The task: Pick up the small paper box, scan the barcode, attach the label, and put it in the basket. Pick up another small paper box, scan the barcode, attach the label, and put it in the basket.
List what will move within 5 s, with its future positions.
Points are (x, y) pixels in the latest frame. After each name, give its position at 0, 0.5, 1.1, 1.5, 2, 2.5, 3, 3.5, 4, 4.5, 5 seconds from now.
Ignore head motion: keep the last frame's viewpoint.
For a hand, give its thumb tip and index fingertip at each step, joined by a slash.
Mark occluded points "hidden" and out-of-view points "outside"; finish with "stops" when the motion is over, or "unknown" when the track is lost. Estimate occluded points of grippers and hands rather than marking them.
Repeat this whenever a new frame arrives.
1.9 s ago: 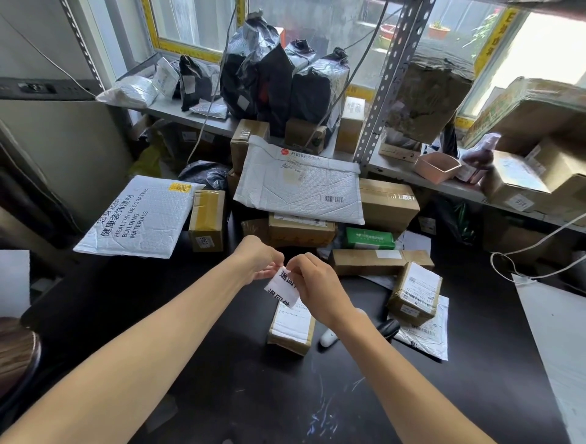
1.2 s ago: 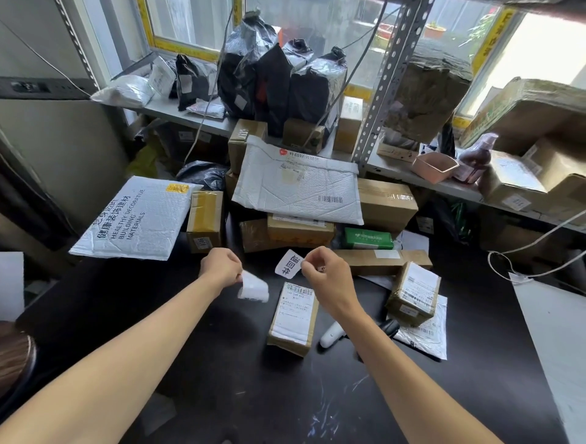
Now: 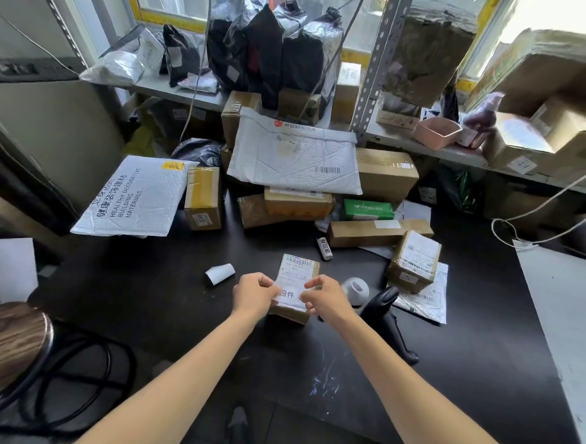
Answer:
small narrow cardboard box: (296, 284) (296, 284) (293, 282) (291, 283) (333, 248) outside outside outside outside outside outside
white return label sticker: (288, 294) (292, 302) (288, 303) (287, 304) (324, 266) outside outside outside outside outside outside
left hand: (279, 288)/(277, 290) (283, 293)/(280, 298) (283, 295)/(270, 286) (276, 311)/(286, 286) (311, 275)/(322, 250) outside/(575, 372) outside outside outside outside outside
right hand: (304, 298)/(307, 289) (302, 300)/(305, 309) (294, 298)/(313, 300) (294, 306)/(300, 297) (333, 269)/(340, 262) (578, 417)/outside outside outside outside outside outside

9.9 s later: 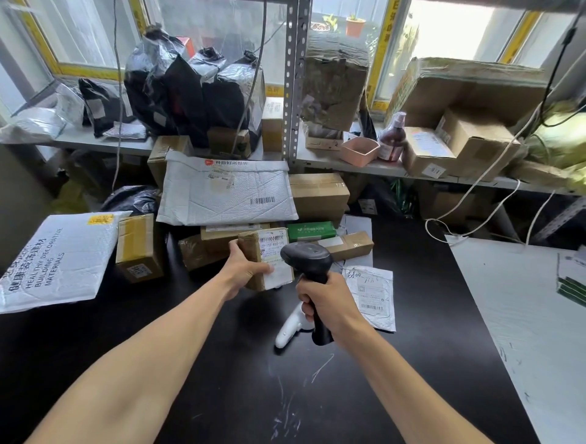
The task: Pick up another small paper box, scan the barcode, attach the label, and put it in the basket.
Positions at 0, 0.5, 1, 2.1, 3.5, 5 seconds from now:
small taped cardboard box: (266, 259) (267, 256) (258, 308) (249, 326) stops
black barcode scanner: (313, 282) (320, 283) (337, 327) (258, 349) stops
curled white label strip: (164, 326) (164, 326) (164, 326) (172, 325) (213, 276) (214, 289)
left hand: (274, 269)/(248, 245) (273, 265)/(248, 242) (254, 311)/(255, 302) (163, 336)/(162, 331) (206, 278)/(207, 267) (220, 283)/(218, 281)
right hand: (301, 293)/(309, 296) (305, 293)/(312, 294) (339, 348)/(344, 331) (237, 314)/(237, 313) (224, 279)/(224, 283) (222, 280)/(219, 278)

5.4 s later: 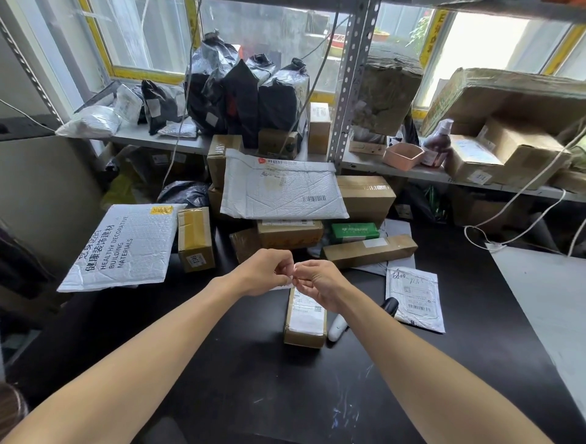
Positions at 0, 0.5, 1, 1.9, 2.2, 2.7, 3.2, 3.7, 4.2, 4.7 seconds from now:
small taped cardboard box: (306, 318) (306, 318) (306, 318) (306, 318) (306, 318) (306, 318) (306, 318) (306, 314) (307, 316) (378, 307)
curled white label strip: (285, 285) (281, 292) (284, 292) (237, 321) stops
white return label sticker: (286, 287) (282, 291) (287, 294) (253, 269) (288, 285) (303, 326) (304, 325) (304, 325) (303, 328) (367, 324)
left hand: (289, 279)/(289, 277) (294, 282)/(294, 281) (292, 287)/(291, 285) (252, 263)/(251, 253) (282, 288)/(286, 272) (297, 319)/(299, 310) (294, 317)/(297, 310) (297, 320)/(287, 289) (290, 344)/(300, 310) (362, 340)/(371, 290)
right hand: (289, 274)/(287, 272) (293, 279)/(293, 274) (295, 285)/(297, 281) (267, 255)/(265, 265) (295, 285)/(295, 286) (315, 335)/(318, 333) (315, 327)/(318, 332) (316, 316)/(323, 327) (318, 349)/(319, 332) (382, 350)/(389, 329)

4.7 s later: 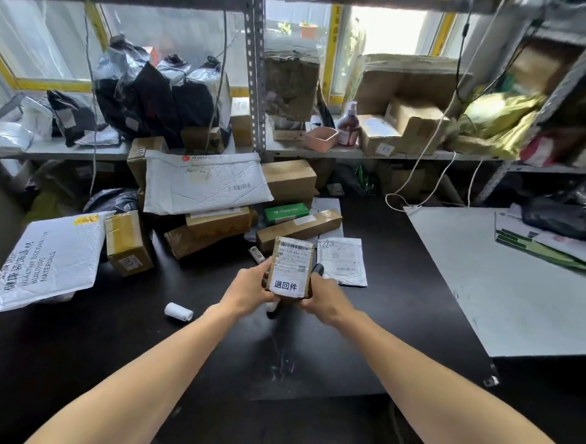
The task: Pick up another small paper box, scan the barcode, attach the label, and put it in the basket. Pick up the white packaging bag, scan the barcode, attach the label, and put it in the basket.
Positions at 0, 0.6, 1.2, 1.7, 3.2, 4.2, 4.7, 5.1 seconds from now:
small taped cardboard box: (292, 269) outside outside outside outside hidden hidden hidden
white return label sticker: (286, 286) outside outside outside outside hidden hidden hidden
left hand: (279, 298)/(284, 255) outside outside outside outside (248, 330)/(245, 293) (195, 306)/(191, 273) (172, 323)/(183, 313)
right hand: (296, 303)/(304, 286) outside outside outside outside (303, 334)/(312, 314) (259, 279)/(267, 261) (232, 280)/(238, 266)

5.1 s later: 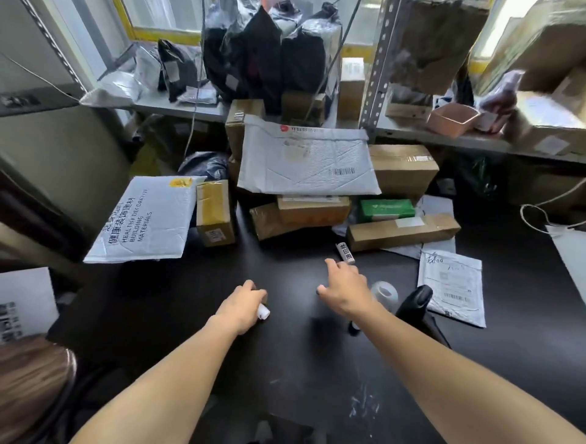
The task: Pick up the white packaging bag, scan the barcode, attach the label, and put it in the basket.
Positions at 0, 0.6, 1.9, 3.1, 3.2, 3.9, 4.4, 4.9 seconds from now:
black barcode scanner: (420, 311) (420, 311) (413, 312) (419, 234) (424, 240) (415, 257) (418, 260) (431, 304)
white padded mailer with red logo: (308, 159) (308, 159) (305, 170) (335, 177) (340, 183) (365, 212) (370, 213) (331, 256)
curled white label strip: (262, 311) (316, 274) (316, 268) (316, 268) (316, 268) hidden hidden hidden
left hand: (250, 315)/(261, 305) (318, 274)/(311, 263) (256, 182)/(265, 173) (300, 216)/(307, 202) (304, 223)/(308, 208) (339, 259)/(342, 251) (343, 259)/(345, 251) (295, 288)/(299, 278)
right hand: (321, 285)/(329, 269) (380, 283)/(388, 266) (387, 319)/(423, 310) (401, 241)/(411, 245) (408, 249)/(416, 253) (393, 256)/(401, 261) (394, 259)/(402, 264) (415, 302)/(417, 304)

